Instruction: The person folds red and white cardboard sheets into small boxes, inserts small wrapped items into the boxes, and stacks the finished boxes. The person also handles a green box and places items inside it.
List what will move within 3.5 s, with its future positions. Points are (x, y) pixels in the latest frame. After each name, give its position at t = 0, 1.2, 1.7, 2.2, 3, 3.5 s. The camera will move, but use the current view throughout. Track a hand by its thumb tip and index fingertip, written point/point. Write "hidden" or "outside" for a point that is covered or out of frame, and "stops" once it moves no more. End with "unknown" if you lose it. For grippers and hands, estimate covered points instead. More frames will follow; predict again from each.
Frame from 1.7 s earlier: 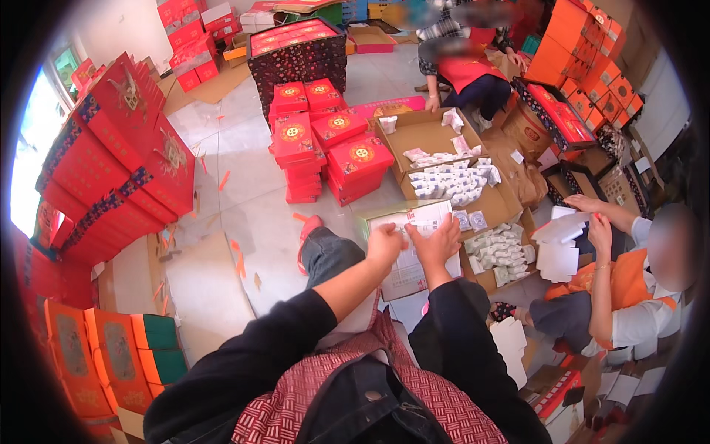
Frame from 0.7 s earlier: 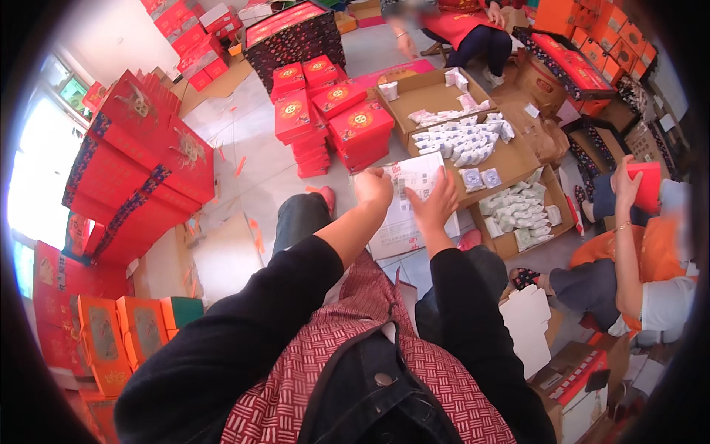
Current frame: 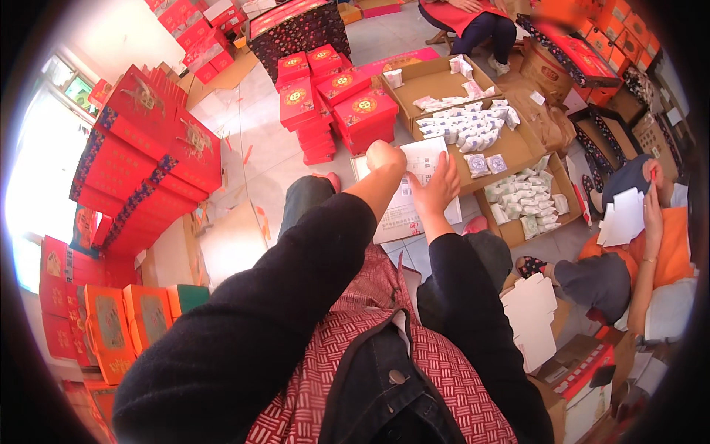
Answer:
green mooncake carton: (406, 193) (406, 196) (401, 195) (394, 188) stops
left hand: (396, 148)/(387, 153) (395, 166)/(393, 158) (400, 168)/(398, 165) (399, 165)/(397, 161) (397, 168)/(396, 157) (394, 165)/(393, 155)
right hand: (411, 174)/(446, 151) (404, 155)/(418, 165) (414, 162)/(426, 160) (425, 161)/(397, 157) (403, 155)/(392, 153) (415, 173)/(408, 168)

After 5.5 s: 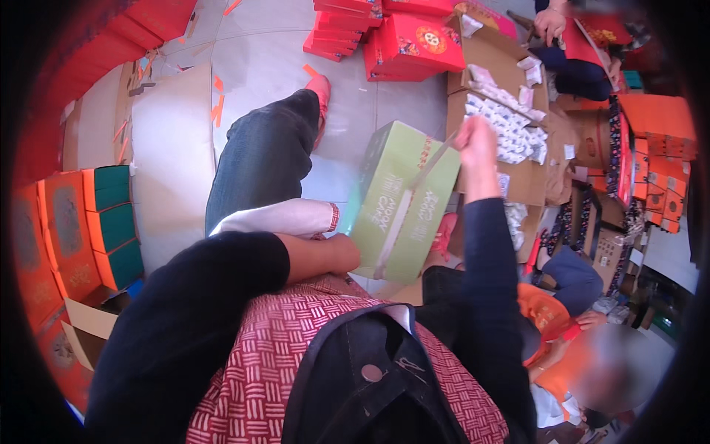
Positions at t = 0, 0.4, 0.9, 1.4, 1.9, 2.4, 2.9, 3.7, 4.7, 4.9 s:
strip of clear packing tape: (427, 169) (603, 88) hidden hidden hidden (431, 186) (382, 82) (386, 70) stops
small knife: hidden hidden hidden hidden hidden (530, 80) (530, 80) (473, 167) (430, 223) (425, 214)
left hand: (346, 272)/(344, 269) (385, 229)/(386, 225) (379, 245)/(384, 243) (380, 241)/(379, 240) (313, 221)/(324, 215) (424, 160)/(425, 157) (395, 79)/(396, 72) (431, 124)/(430, 122) (413, 207)/(416, 206) (403, 223)/(404, 225)
right hand: (469, 142)/(465, 146) (568, 98)/(575, 102) (391, 245)/(435, 235) (386, 247)/(426, 232) (398, 240)/(424, 223) (432, 149)/(442, 159) (512, 102)/(517, 94) (466, 178)/(459, 179) (440, 225)/(426, 210) (446, 200)/(435, 194)

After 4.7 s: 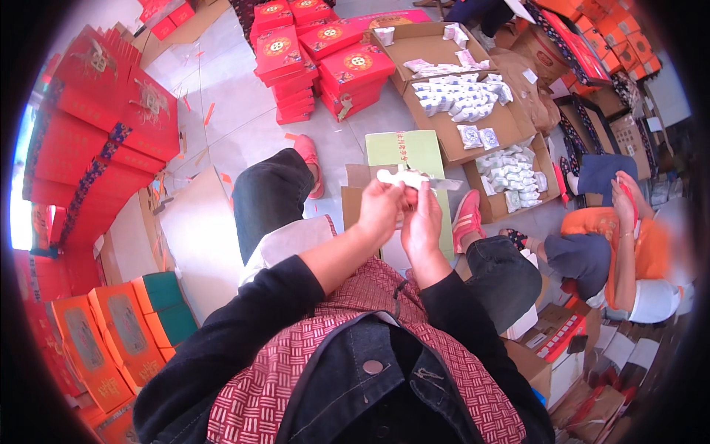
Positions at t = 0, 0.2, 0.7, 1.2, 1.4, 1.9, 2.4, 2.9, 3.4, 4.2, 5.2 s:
small knife: (416, 180) (420, 186) (404, 148) (428, 191) (438, 211) (424, 185) (457, 197) (516, 193) (439, 203) hidden (396, 129)
left hand: (401, 180)/(404, 179) (409, 204)/(411, 207) (413, 223)/(419, 222) (406, 219)/(412, 216) (394, 204)/(394, 200) (386, 193)/(388, 166) (376, 189)/(382, 170) (376, 187)/(383, 168) (394, 187)/(407, 170) (387, 169)/(381, 168) (390, 175)/(387, 175)
right hand: (430, 182)/(413, 178) (436, 170)/(426, 171) (410, 155)/(414, 155) (421, 219)/(423, 220) (429, 222)/(435, 227) (414, 209)/(429, 197) (447, 211)/(455, 196) (503, 203)/(509, 197) (414, 221)/(442, 206) (479, 201)/(492, 203) (400, 132)/(415, 132)

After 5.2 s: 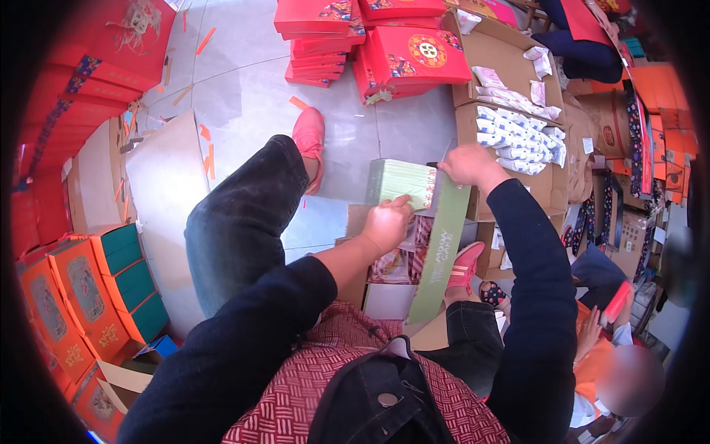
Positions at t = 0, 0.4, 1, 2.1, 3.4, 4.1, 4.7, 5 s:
green mooncake carton: (408, 242) (405, 250) (402, 239) (421, 214) stops
small knife: (439, 164) (489, 170) (488, 254) (601, 266) (608, 81) (611, 57) hidden hidden
left hand: (408, 217)/(405, 215) (383, 210)/(383, 205) (328, 192)/(327, 192) (539, 280)/(535, 267) (455, 189)/(449, 174) (451, 219)/(460, 200) (455, 230)/(458, 216) (448, 227)/(453, 213)
right hand: (441, 166)/(457, 170) (471, 180)/(488, 178) (478, 253)/(487, 253) (547, 299)/(539, 292) (612, 88)/(609, 87) (611, 58)/(608, 57) (587, 122)/(581, 116) (464, 328)/(458, 326)

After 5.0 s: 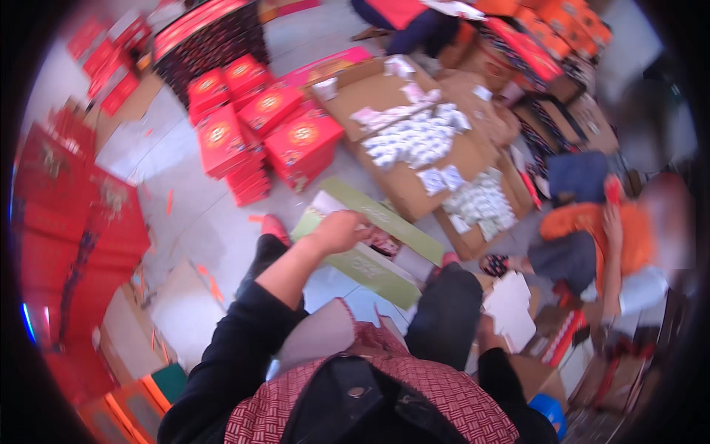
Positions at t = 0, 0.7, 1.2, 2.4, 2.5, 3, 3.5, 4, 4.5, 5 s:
left hand: (367, 233)/(368, 223) (263, 262)/(261, 261) (270, 257)/(269, 256) (272, 263)/(271, 263) (273, 260)/(270, 262) (271, 261)/(270, 262) (267, 262)/(268, 263) (263, 261)/(264, 261) (261, 261)/(262, 261) (258, 265)/(260, 264)
right hand: (479, 304)/(474, 306) (417, 319)/(420, 319) (420, 326)/(428, 320) (433, 318)/(431, 314) (431, 321)/(432, 316) (432, 317)/(433, 321) (427, 319)/(425, 322) (433, 314)/(422, 320) (431, 308)/(428, 313) (426, 302)/(431, 303)

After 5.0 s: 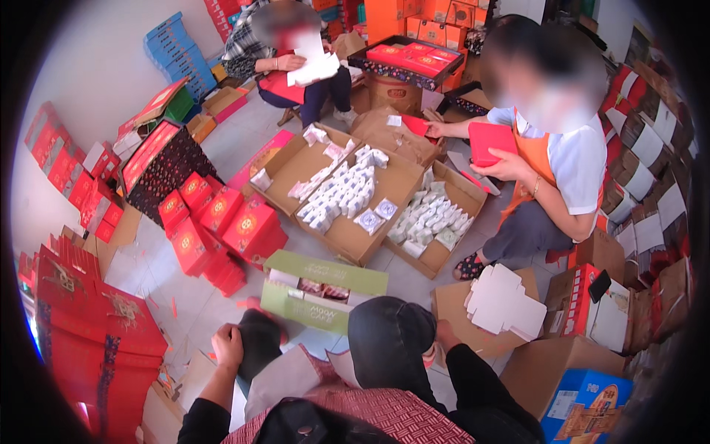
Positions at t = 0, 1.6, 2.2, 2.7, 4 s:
red and white cardboard sheet: (417, 127) (417, 127) (433, 205) (344, 202) (340, 278)
left hand: (233, 327)/(238, 328) (235, 327)/(239, 327) (234, 328)/(237, 329) (269, 287)/(303, 295) (324, 337)/(326, 333)
right hand: (423, 329)/(431, 329) (428, 322)/(432, 320) (471, 194)/(462, 187) (342, 216)/(342, 200) (384, 314)/(381, 308)

